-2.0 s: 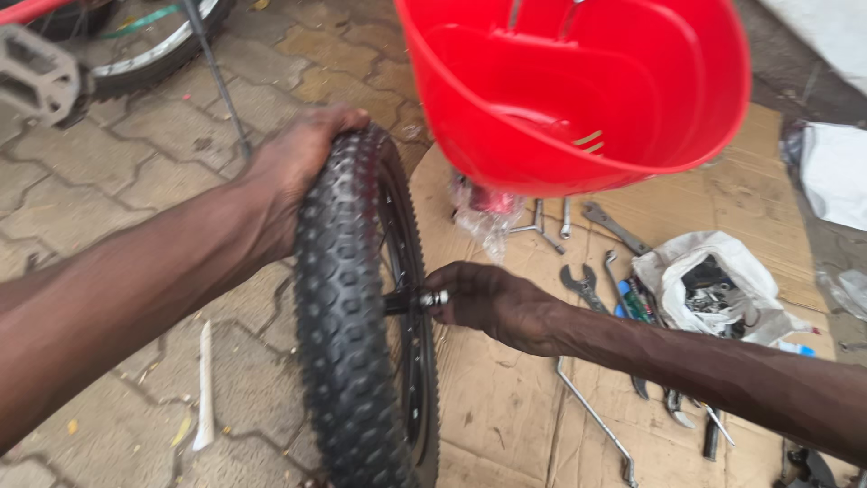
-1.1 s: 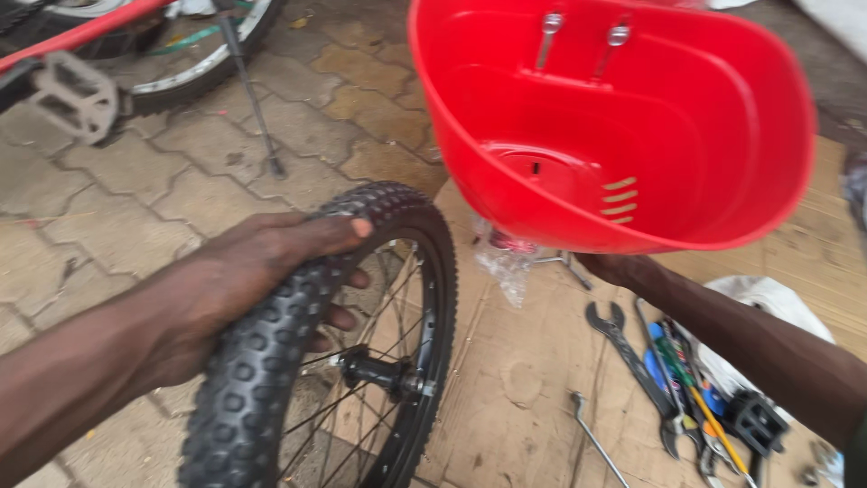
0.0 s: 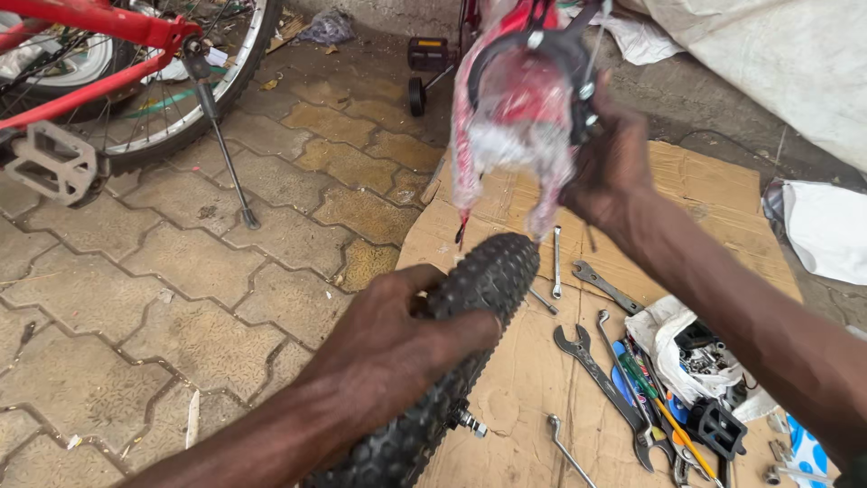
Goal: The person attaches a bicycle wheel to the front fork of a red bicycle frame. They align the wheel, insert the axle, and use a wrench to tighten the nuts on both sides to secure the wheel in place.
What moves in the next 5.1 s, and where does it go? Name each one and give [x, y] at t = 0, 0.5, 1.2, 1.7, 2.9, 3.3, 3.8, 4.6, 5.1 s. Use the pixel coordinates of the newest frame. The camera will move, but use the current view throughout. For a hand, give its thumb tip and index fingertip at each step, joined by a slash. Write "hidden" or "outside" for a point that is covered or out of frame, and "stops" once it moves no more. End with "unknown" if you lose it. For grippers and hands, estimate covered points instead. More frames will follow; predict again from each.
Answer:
black knobby-tyred bicycle wheel: [433, 373] [434, 337] [440, 277] [446, 276] [453, 257] [453, 259] [461, 265] [437, 289] [444, 308]
red bicycle with basket and plastic-wrapped fork: [522, 95] [489, 60] [481, 102] [497, 86] [493, 128] [485, 136] [484, 141] [462, 124] [462, 124]
silver axle nut: [478, 428] [497, 341] [507, 276] [510, 278] [516, 266] [518, 270] [521, 270] [500, 274] [504, 283]
left hand: [489, 346]/[430, 295] [463, 284]/[453, 247] [436, 204]/[444, 211] [456, 199]/[448, 212] [450, 189]/[455, 199] [458, 189]/[457, 202] [467, 185]/[481, 184] [463, 204]/[454, 202] [458, 209]/[437, 164]
right hand: [606, 76]/[567, 76] [597, 40]/[562, 75] [560, 74]/[521, 109] [571, 75]/[529, 105] [556, 103]/[509, 139] [555, 123]/[515, 144] [559, 121]/[515, 147] [549, 209]/[545, 226] [517, 272]/[497, 274]

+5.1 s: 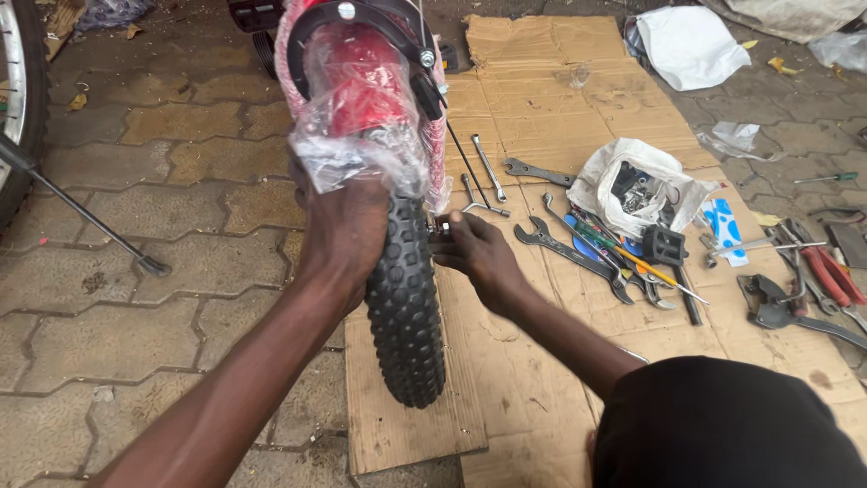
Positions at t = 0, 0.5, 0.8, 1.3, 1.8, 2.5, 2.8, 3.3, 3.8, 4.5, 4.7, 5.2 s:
black knobby-tyred bicycle wheel: [404, 278] [390, 291] [379, 275] [390, 238] [384, 247] [381, 251] [394, 254] [427, 212] [429, 230] [431, 237] [423, 231] [420, 216]
silver axle nut: [444, 226] [441, 238] [433, 231] [436, 210] [434, 209] [436, 210] [437, 206] hidden hidden hidden hidden hidden
silver axle nut: hidden hidden hidden hidden hidden hidden [339, 221] [337, 206] [335, 209] [343, 213] [342, 211] [354, 208]
left hand: [380, 178]/[331, 136] [375, 170]/[352, 151] [353, 175]/[363, 173] [367, 58]/[412, 73] [348, 91]/[390, 95] [324, 175]/[343, 171] [309, 189]/[324, 191] [328, 201]/[347, 223] [323, 180]/[344, 235] [331, 201]/[352, 225] [344, 207]/[343, 222] [322, 189]/[355, 210]
right hand: [453, 211]/[434, 220] [432, 254]/[419, 234] [435, 243]/[420, 227] [435, 230]/[419, 210] [429, 225]/[421, 212] [437, 227]/[425, 204] [438, 225]/[424, 202] [456, 202]/[447, 185] [453, 193]/[449, 175] [448, 199]/[433, 195] [444, 210]/[431, 194] [447, 220]/[430, 195]

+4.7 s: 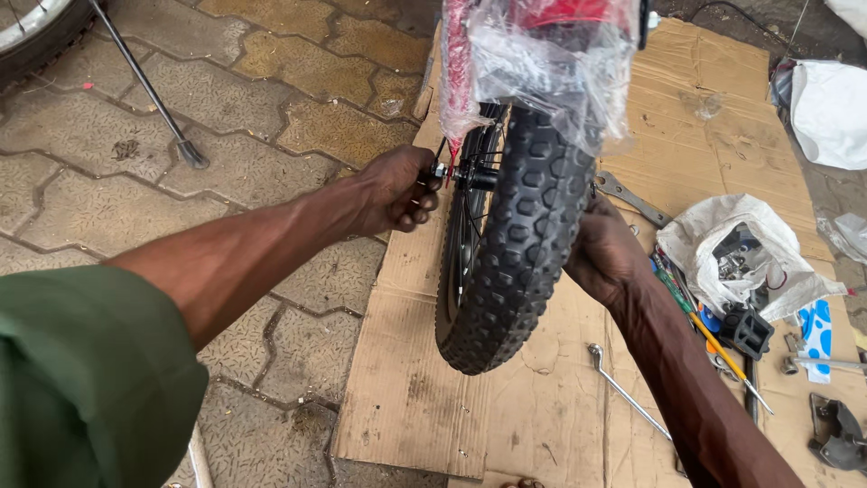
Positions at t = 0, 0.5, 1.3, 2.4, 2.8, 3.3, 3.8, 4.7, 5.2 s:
black knobby-tyred bicycle wheel: [515, 224] [519, 207] [528, 191] [527, 199] [528, 182] [536, 181] [544, 173] [543, 166] [547, 163]
silver axle nut: [439, 169] [461, 172] [434, 162] [445, 157] hidden hidden hidden hidden hidden
left hand: [438, 166]/[432, 182] [429, 137]/[454, 173] [395, 119]/[432, 190] [434, 109]/[444, 122] [430, 87]/[425, 115] [442, 124]/[443, 136] [430, 88]/[427, 109] [429, 136]/[432, 158] [444, 124]/[448, 133]
right hand: [549, 210]/[540, 187] [547, 222]/[540, 188] [554, 189]/[548, 174] [548, 199]/[569, 157] [553, 184]/[551, 166] [560, 178]/[548, 175] [563, 175]/[550, 171] [571, 169]/[555, 166] [578, 167]/[560, 164]

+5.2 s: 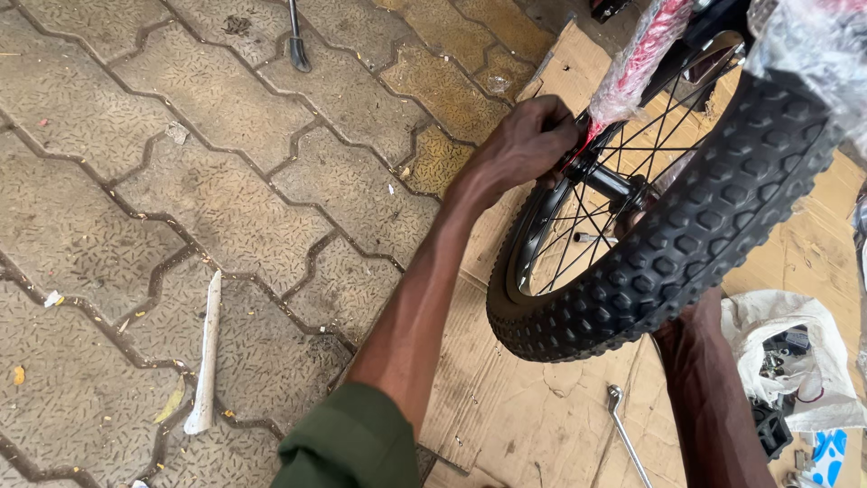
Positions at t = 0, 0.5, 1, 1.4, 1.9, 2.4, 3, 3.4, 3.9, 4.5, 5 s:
black knobby-tyred bicycle wheel: [650, 210] [652, 210] [651, 207] [646, 208] [645, 211] [664, 201] [668, 204] [704, 213] [721, 211] [711, 188] [683, 195]
red bicycle with basket and plastic-wrapped fork: [813, 27] [813, 27] [813, 27] [813, 27] [813, 27] [813, 27] [813, 27] [813, 27] outside [823, 11] [817, 14]
silver axle nut: hidden hidden hidden hidden hidden hidden [471, 284] [542, 402] stops
left hand: [572, 134]/[570, 145] [570, 160]/[558, 165] [574, 149]/[565, 151] [573, 157]/[565, 159] [567, 153]/[555, 162] [563, 143]/[562, 149] [447, 291]/[466, 293] [549, 109]/[545, 107] [651, 26]/[657, 34] [656, 9]/[649, 34] [639, 14]/[637, 25]
right hand: [681, 226]/[663, 216] [685, 223]/[664, 212] [686, 224]/[663, 213] [687, 225]/[663, 213] [683, 223]/[658, 211] [669, 224]/[654, 215] [650, 220]/[646, 212] [636, 226]/[646, 203] [641, 227]/[643, 206] [639, 228]/[647, 213] [665, 223]/[663, 216]

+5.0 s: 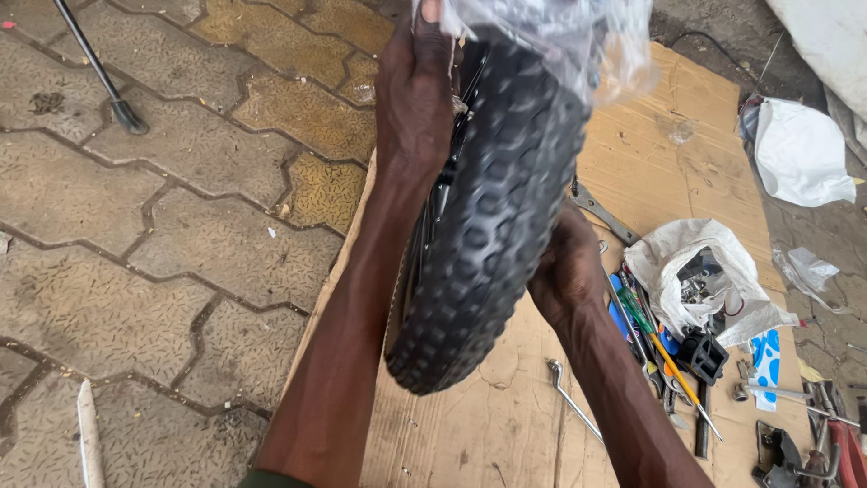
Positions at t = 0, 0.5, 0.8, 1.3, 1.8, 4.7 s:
black knobby-tyred bicycle wheel: [485, 217] [470, 232] [470, 232] [474, 223] [471, 227] [427, 246]
red bicycle with basket and plastic-wrapped fork: [542, 16] [554, 2] [425, 61] stops
silver axle nut: hidden [511, 320] [517, 321] [509, 331] [497, 346] [497, 346]
left hand: [430, 24]/[448, 29] [411, 51]/[425, 121] [409, 124]/[421, 115] [401, 119]/[404, 107] [395, 113]/[394, 112] [21, 23]/outside
right hand: [540, 212]/[537, 205] [503, 319]/[508, 306] [508, 324]/[514, 314] [552, 194]/[538, 186] [525, 203]/[521, 189] [389, 236]/[387, 222]

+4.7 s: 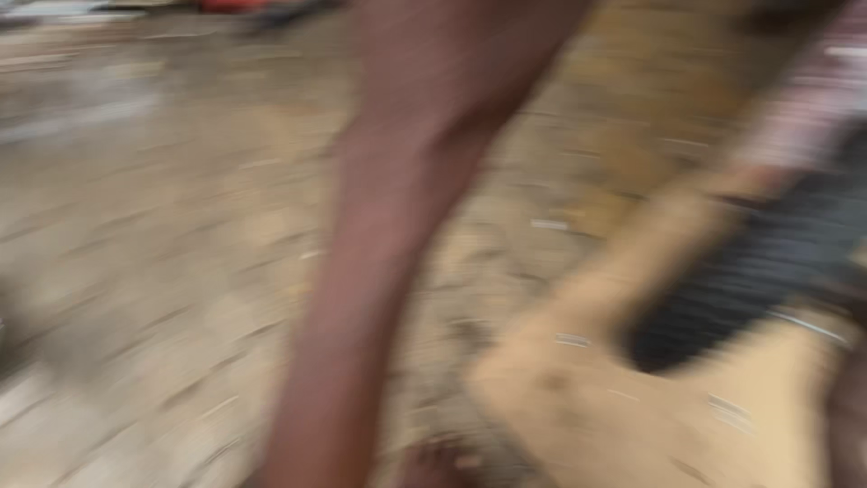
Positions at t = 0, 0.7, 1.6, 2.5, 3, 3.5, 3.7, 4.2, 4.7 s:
small silver washer: [805, 462] [805, 462] [805, 462] [819, 485] outside outside hidden hidden hidden
left hand: outside [744, 144]/[749, 176] [737, 214]/[749, 222] [765, 232]/[768, 239] [777, 209]/[773, 204] [849, 228]/[791, 169] [840, 230]/[777, 165] [847, 233]/[786, 172] outside/[806, 141]
right hand: [693, 265]/[700, 251] [862, 319]/outside [866, 307]/outside [791, 482]/[780, 454] outside/[792, 475] outside outside outside outside

